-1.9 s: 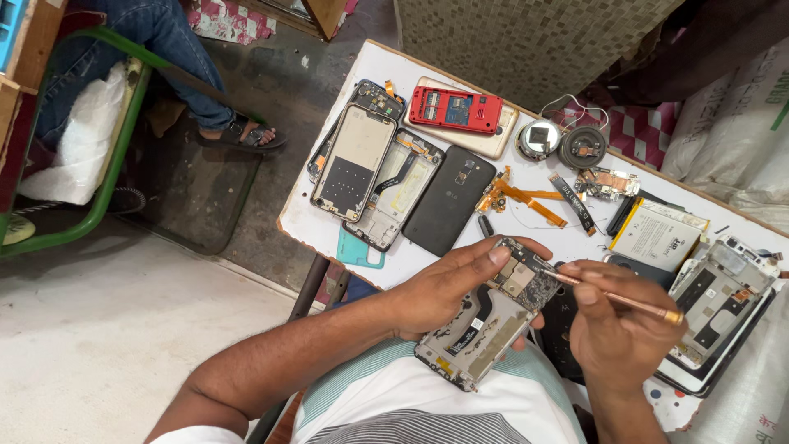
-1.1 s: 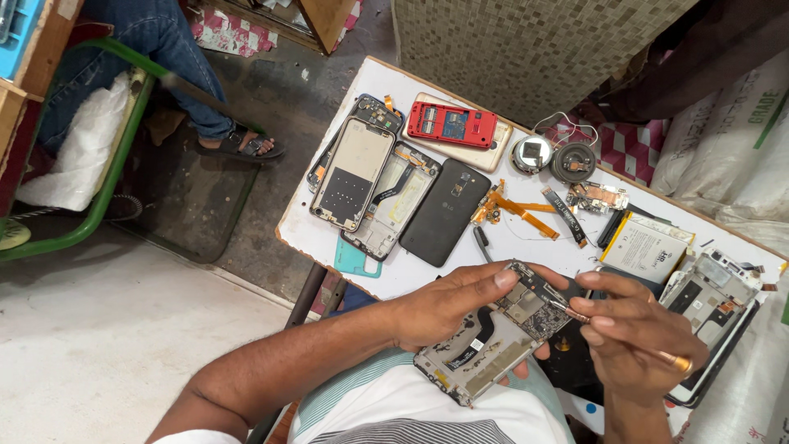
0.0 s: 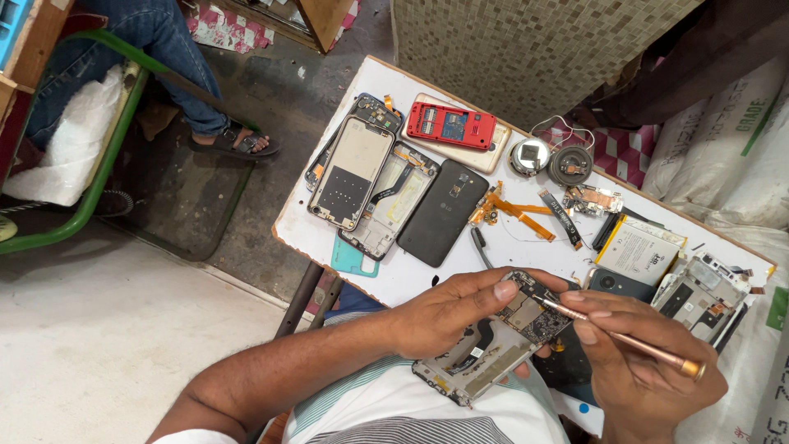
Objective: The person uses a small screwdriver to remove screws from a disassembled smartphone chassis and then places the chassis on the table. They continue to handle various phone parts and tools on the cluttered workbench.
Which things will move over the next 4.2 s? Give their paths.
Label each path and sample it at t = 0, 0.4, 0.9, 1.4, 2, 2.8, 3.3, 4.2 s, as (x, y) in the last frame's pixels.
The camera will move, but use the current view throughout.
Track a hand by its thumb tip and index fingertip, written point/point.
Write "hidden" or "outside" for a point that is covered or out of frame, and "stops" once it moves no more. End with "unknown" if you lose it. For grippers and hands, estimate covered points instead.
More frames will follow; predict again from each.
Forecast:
disassembled smartphone chassis with circuit board: (492, 337) (489, 338) (487, 343) (479, 331) stops
small copper-colored screwdriver: (620, 335) (611, 334) (620, 310) (596, 286) (584, 293) (602, 295) (589, 291) (584, 316)
left hand: (509, 280)/(559, 289) (512, 283)/(553, 282) (507, 292)/(550, 293) (493, 269)/(538, 280) (493, 275)/(538, 278) (497, 277)/(547, 277) (494, 273)/(535, 280) (491, 273)/(541, 275)
right hand: (583, 317)/(599, 315) (564, 312)/(582, 304) (568, 297)/(585, 289) (554, 283)/(580, 263) (542, 283)/(624, 279) (549, 281)/(654, 292) (548, 282)/(632, 287) (543, 288)/(640, 324)

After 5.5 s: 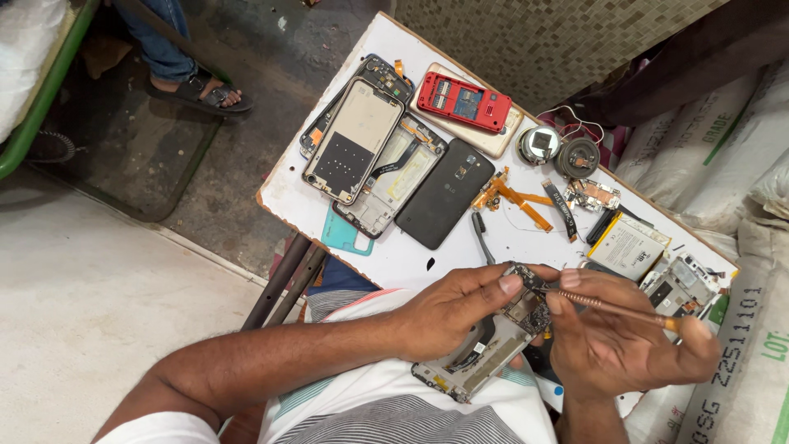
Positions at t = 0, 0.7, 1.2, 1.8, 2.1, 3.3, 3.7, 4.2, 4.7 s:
small copper-colored screwdriver: (610, 307) (599, 296) (600, 291) (610, 286) (637, 289) (624, 299) (625, 289) stops
right hand: (561, 289)/(671, 308) (561, 291)/(661, 295) (560, 290)/(660, 283) (563, 290)/(671, 275) (586, 287)/(699, 281) (576, 295)/(685, 300) (582, 293)/(687, 274) (572, 291)/(684, 282) (575, 288)/(688, 277)

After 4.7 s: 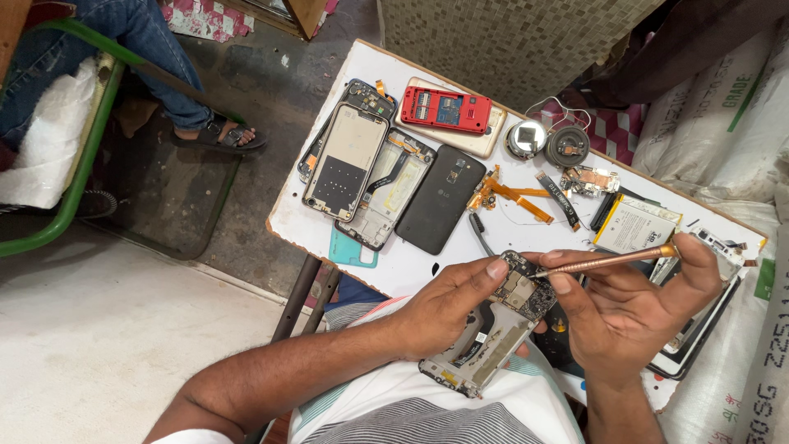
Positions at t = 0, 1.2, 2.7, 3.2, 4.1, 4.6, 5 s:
disassembled smartphone chassis with circuit board: (489, 324) (506, 203) (479, 289) (484, 293) (486, 287) (485, 282) (482, 289)
small copper-colored screwdriver: (604, 261) (663, 262) (593, 239) (584, 221) (542, 192) (616, 211) (587, 235)
left hand: (498, 261)/(539, 271) (529, 220)/(536, 175) (483, 229)/(522, 287) (492, 233)/(521, 299) (497, 226)/(523, 280) (490, 221)/(537, 240) (493, 229)/(530, 266)
right hand: (560, 269)/(665, 245) (626, 270)/(727, 253) (554, 245)/(652, 223) (555, 243)/(632, 188) (530, 226)/(546, 143) (576, 232)/(587, 215) (536, 265)/(545, 242)

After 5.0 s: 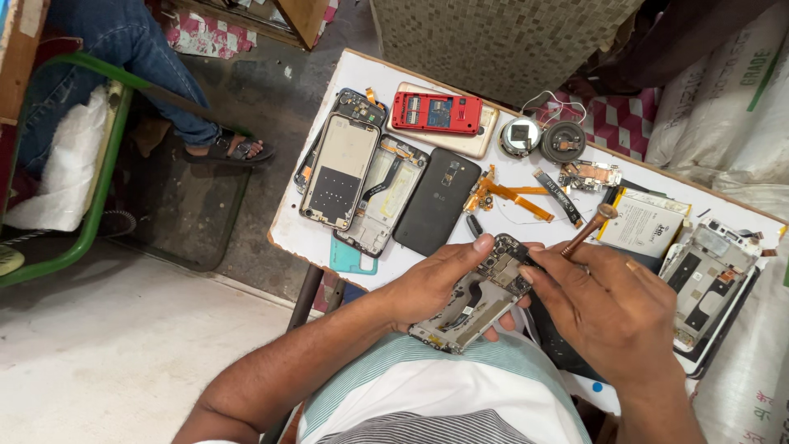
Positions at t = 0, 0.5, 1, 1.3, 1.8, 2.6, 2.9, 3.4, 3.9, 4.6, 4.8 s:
disassembled smartphone chassis with circuit board: (476, 296) (476, 298) (486, 298) (457, 310) (440, 329) (443, 325) (443, 315) (473, 315) stops
small copper-colored screwdriver: (581, 238) (557, 240) (628, 235) (647, 255) (579, 264) (566, 261) (537, 281) (580, 283) (594, 291) (583, 272) (577, 266)
left hand: (483, 235)/(526, 271) (485, 240)/(522, 273) (491, 233)/(541, 278) (487, 253)/(532, 279) (485, 283)/(516, 320) (481, 272)/(500, 304) (482, 254)/(505, 294) (506, 251)/(533, 289) (503, 258)/(542, 280) (500, 260)/(531, 292) (501, 259)/(530, 290)
right hand: (529, 271)/(537, 247) (529, 258)/(536, 237) (595, 261)/(588, 245) (605, 274)/(714, 236) (552, 276)/(639, 237) (538, 268)/(613, 240) (518, 271)/(566, 287) (547, 260)/(615, 295) (552, 259)/(652, 302) (543, 261)/(630, 273) (545, 260)/(627, 260)

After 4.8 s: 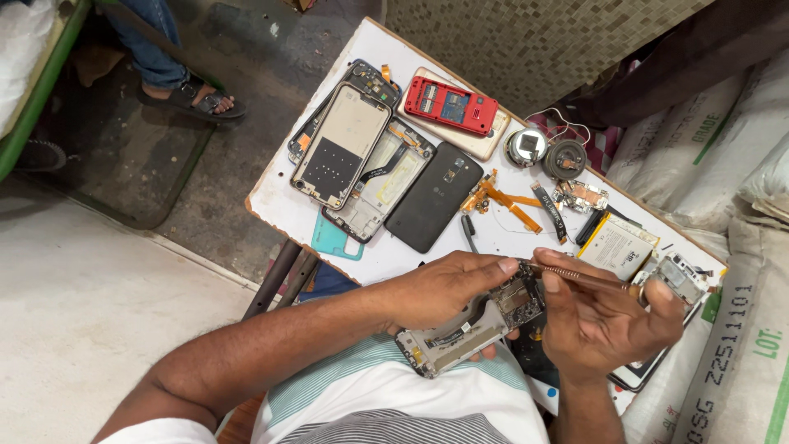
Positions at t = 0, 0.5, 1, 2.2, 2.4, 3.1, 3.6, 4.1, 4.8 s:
disassembled smartphone chassis with circuit board: (472, 321) (471, 320) (473, 326) (482, 329) (490, 328) (508, 318) (504, 319) (476, 324) (476, 323)
small copper-colored screwdriver: (586, 279) (581, 277) (581, 277) (601, 287) (615, 303) (626, 329) (624, 325) (592, 285) (595, 278)
left hand: (511, 262)/(527, 296) (508, 261)/(521, 298) (510, 267)/(528, 303) (525, 276)/(542, 289) (538, 326)/(551, 276) (547, 327)/(562, 278) (542, 323)/(555, 280) (520, 287)/(539, 296) (517, 286)/(536, 295)
right hand: (550, 269)/(642, 278) (543, 270)/(636, 273) (545, 273)/(641, 268) (562, 282)/(664, 281) (572, 288)/(660, 305) (589, 308)/(699, 338) (583, 304)/(689, 332) (545, 273)/(650, 290) (550, 267)/(656, 276)

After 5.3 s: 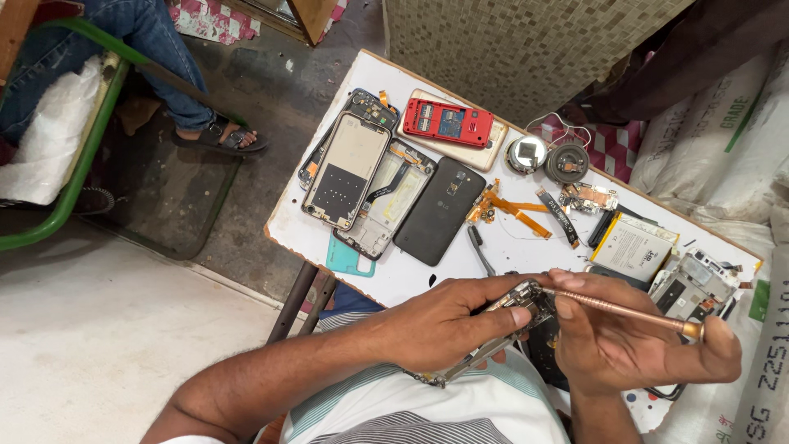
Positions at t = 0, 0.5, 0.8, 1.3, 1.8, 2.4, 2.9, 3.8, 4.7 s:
disassembled smartphone chassis with circuit board: (481, 335) (413, 265) (411, 277) (396, 260) (441, 279) (453, 291) (438, 289) (469, 260) (466, 271)
small copper-colored screwdriver: (623, 310) (570, 289) (489, 280) (488, 268) (604, 251) (594, 239) (532, 267) (546, 255) (564, 245)
toothbrush with dark head and white handle: (488, 266) (488, 266) (488, 266) (474, 249) (560, 267) (559, 245) (533, 227) (548, 231) (565, 213)
left hand: (518, 315)/(543, 284) (442, 255)/(444, 221) (423, 271)/(445, 242) (400, 248)/(419, 216) (454, 258)/(471, 240) (460, 317)/(469, 254) (413, 295)/(438, 282) (442, 312)/(453, 265) (461, 310)/(475, 260)
right hand: (568, 289)/(683, 314) (550, 300)/(618, 268) (483, 301)/(507, 246) (484, 282)/(488, 242) (583, 269)/(640, 233) (579, 248)/(626, 228) (521, 274)/(562, 246) (533, 262)/(574, 235) (548, 253)/(598, 224)

